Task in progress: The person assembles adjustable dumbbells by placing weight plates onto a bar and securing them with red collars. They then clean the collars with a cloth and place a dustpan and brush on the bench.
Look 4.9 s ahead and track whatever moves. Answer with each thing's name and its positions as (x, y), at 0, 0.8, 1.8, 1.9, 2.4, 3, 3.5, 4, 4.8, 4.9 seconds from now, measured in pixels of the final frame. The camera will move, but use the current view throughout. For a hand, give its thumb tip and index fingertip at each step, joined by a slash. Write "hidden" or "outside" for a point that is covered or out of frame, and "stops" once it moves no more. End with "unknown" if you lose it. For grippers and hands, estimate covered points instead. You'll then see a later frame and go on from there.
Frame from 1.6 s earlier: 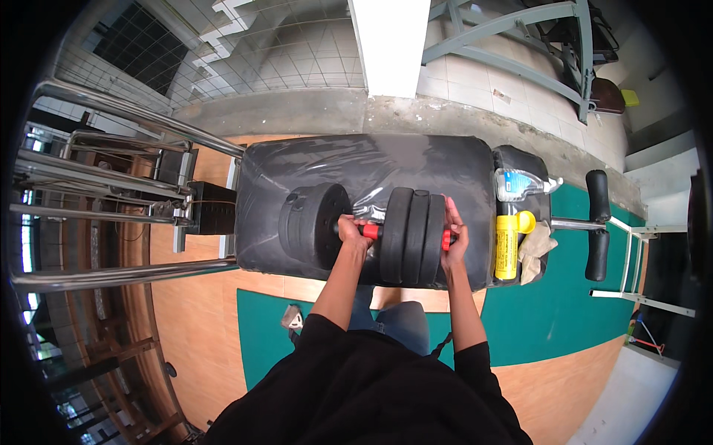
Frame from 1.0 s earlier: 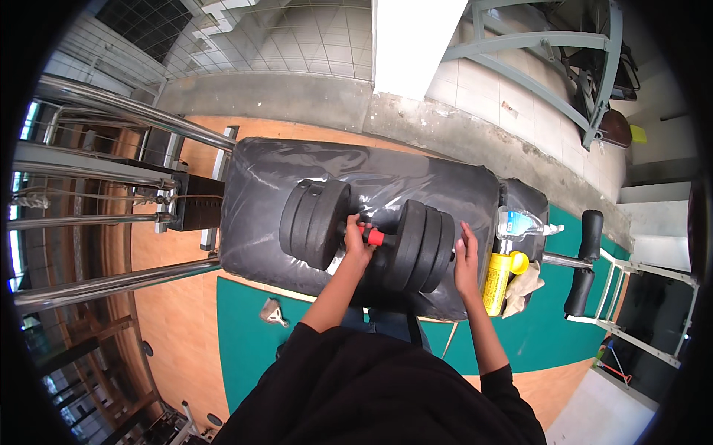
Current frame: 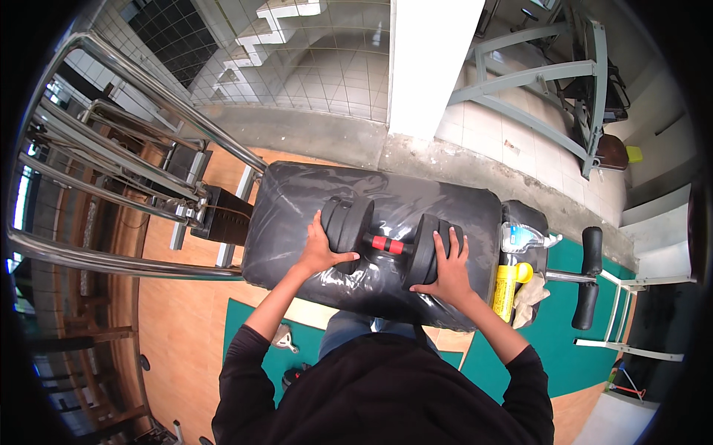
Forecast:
small gray dustpan: (282, 336) (282, 336) (282, 336) (282, 336) (282, 336) (282, 336) (286, 329) (277, 342) (274, 384) (280, 378)
white hand brush: (283, 338) (283, 338) (283, 338) (283, 338) (283, 338) (283, 338) (288, 328) (280, 341) (276, 388) (283, 382)
left hand: (357, 258)/(316, 210) (361, 248)/(316, 207) (316, 281)/(305, 273) (317, 309)/(311, 304) (361, 416)/(364, 417) (302, 374)/(301, 373) (302, 338)/(300, 339) (299, 350)/(298, 347) (308, 406)/(304, 400) (313, 402)/(309, 395)
right hand: (414, 290)/(439, 232) (422, 269)/(436, 209) (382, 296)/(382, 290) (380, 312)/(381, 308) (383, 346)/(381, 340) (317, 352)/(317, 347) (303, 337)/(302, 332) (293, 346)/(296, 344) (294, 406)/(293, 394) (297, 405)/(300, 389)

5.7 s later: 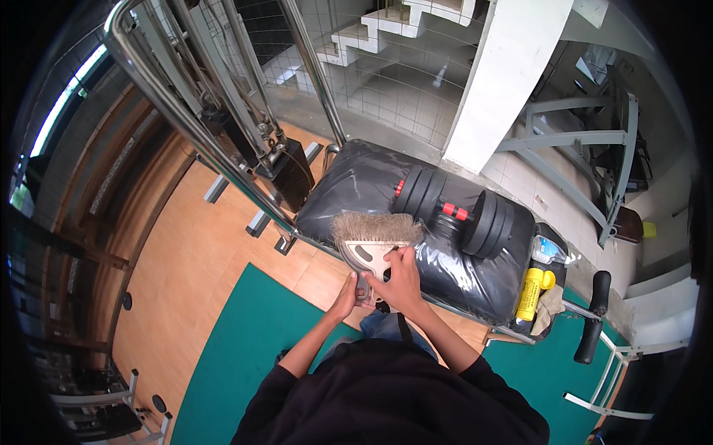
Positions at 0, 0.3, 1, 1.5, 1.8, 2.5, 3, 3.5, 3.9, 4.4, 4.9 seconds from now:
small gray dustpan: (370, 245) (375, 237) (379, 244) (381, 248) (379, 242) (360, 232) (353, 191) (369, 178) (377, 176) (379, 168) (379, 168)
white hand brush: (374, 244) (412, 207) (419, 204) (390, 221) (400, 208) (372, 209) (363, 228) (371, 219) (374, 216) (379, 207) (379, 207)
left hand: (354, 273)/(366, 278) (357, 260)/(362, 269) (357, 253)/(354, 263) (363, 253)/(360, 263) (359, 249)/(357, 260) (340, 243)/(340, 254) (337, 201)/(337, 212) (357, 196)/(350, 202) (363, 192)/(351, 197) (408, 195)/(400, 192) (426, 220)/(406, 172)
right hand: (369, 275)/(389, 261) (423, 237)/(431, 219) (421, 238)/(429, 225) (400, 245)/(404, 236) (408, 237)/(411, 227) (381, 238)/(385, 233) (375, 258)/(377, 248) (375, 254)/(375, 240) (378, 249)/(381, 233) (452, 251)/(477, 252) (461, 239)/(512, 233)

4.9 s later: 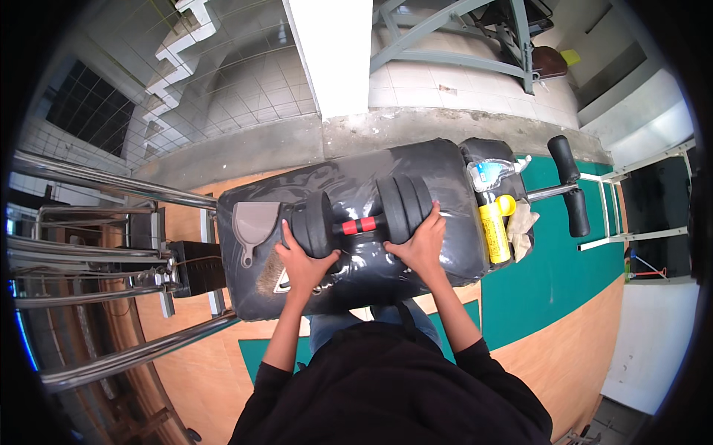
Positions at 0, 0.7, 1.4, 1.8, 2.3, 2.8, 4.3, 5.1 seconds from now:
black adjustable dumbbell with red grip: (359, 226) (401, 210) (432, 202) (432, 203) (426, 204) stops
left hand: (335, 253)/(280, 220) (376, 229)/(324, 197) (418, 214)/(361, 180) (369, 214)/(350, 202) (359, 212)/(354, 196) (367, 210)/(365, 201) (359, 212)/(362, 201) (358, 208)/(359, 209)
right hand: (386, 244)/(439, 201) (439, 211)/(473, 168) (463, 206)/(504, 179) (466, 205)/(511, 180) (382, 208)/(400, 180) (378, 211)/(393, 186) (371, 212)/(385, 186) (371, 212)/(386, 187)

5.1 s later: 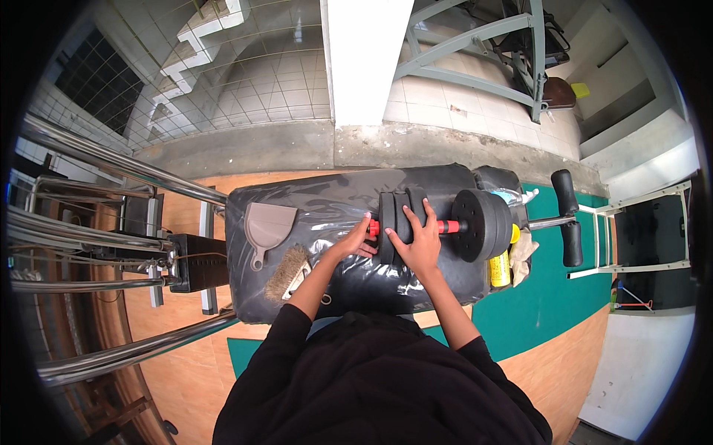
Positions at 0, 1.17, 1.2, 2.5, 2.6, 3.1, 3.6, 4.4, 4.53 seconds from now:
red dumbbell collar: (373, 229) (369, 231) (368, 231) (366, 226) (365, 227) (363, 226) (362, 226) (354, 227) (334, 227)
left hand: (371, 223)/(369, 223) (370, 227)/(368, 219) (370, 229)/(369, 219) (368, 227)/(368, 213) (366, 225)/(368, 219) (368, 220)/(357, 212) (362, 216)/(365, 224) (353, 216)/(357, 222) (332, 215)/(339, 224)

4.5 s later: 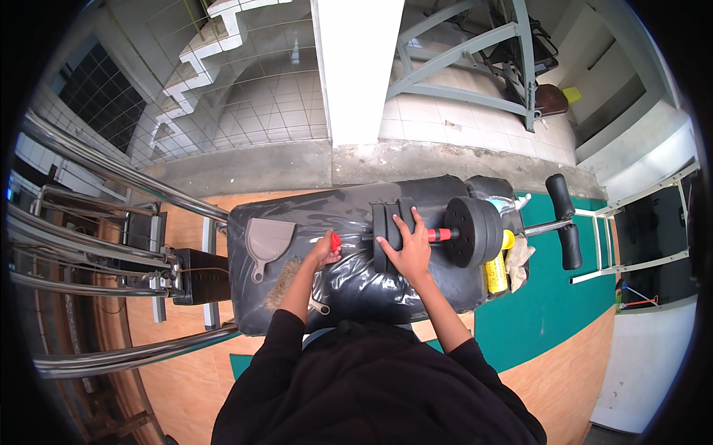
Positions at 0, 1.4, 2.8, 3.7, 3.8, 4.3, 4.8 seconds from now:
red dumbbell collar: (335, 241) (463, 266) (451, 201) (475, 235) (479, 239) (492, 240) (472, 224)
clear spray bottle with blue label: (502, 205) (502, 205) (558, 178) (537, 313) (534, 314) (545, 310) (582, 265)
left hand: (334, 229)/(340, 239) (466, 278)/(467, 258) (441, 189)/(458, 193) (477, 232)/(470, 223) (481, 244)/(473, 222) (489, 250)/(493, 223) (474, 222)/(471, 222)
right hand: (381, 239)/(396, 216) (478, 272)/(474, 268) (532, 165)/(536, 151) (523, 280)/(518, 284) (519, 283)/(514, 289) (522, 280)/(517, 285) (568, 237)/(560, 232)

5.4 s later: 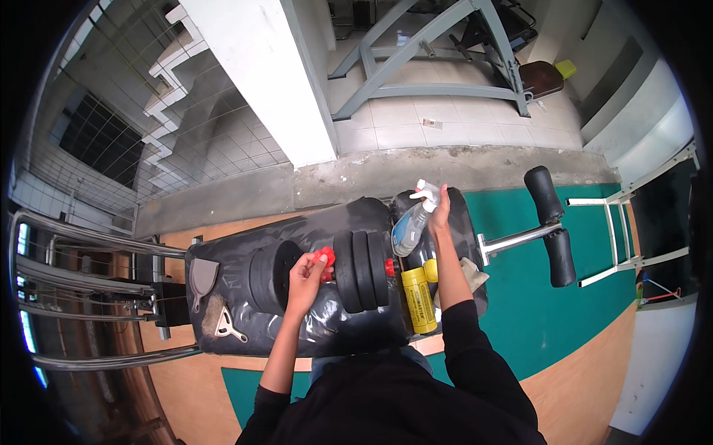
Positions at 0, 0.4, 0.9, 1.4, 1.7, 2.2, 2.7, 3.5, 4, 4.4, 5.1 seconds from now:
red dumbbell collar: (325, 258) (332, 240) (346, 229) (388, 278) (406, 310) (358, 331) (324, 359) (311, 364) (298, 358) (295, 344) (293, 341)
clear spray bottle with blue label: (412, 225) (419, 231) (424, 238) (424, 245) stops
beige cloth: (470, 276) (470, 276) (470, 276) (461, 298) (490, 328) (328, 408) (280, 428) (269, 423) (273, 422) (254, 422) (258, 409)
left hand: (323, 256)/(326, 257) (329, 239)/(333, 239) (341, 221)/(351, 226) (380, 273)/(395, 277) (401, 307)/(411, 298) (360, 342)/(368, 328) (323, 373)/(331, 350) (308, 374)/(309, 350) (293, 349)/(298, 348) (288, 335)/(291, 335) (282, 329)/(299, 334)
right hand: (442, 183)/(421, 184) (455, 211)/(449, 208) (460, 233)/(465, 224) (461, 284)/(471, 270) (497, 311)/(504, 300) (361, 355)/(371, 343) (328, 372)/(333, 364) (322, 362)/(326, 347) (325, 359)/(331, 345) (301, 368)/(305, 357) (321, 364)/(317, 351)

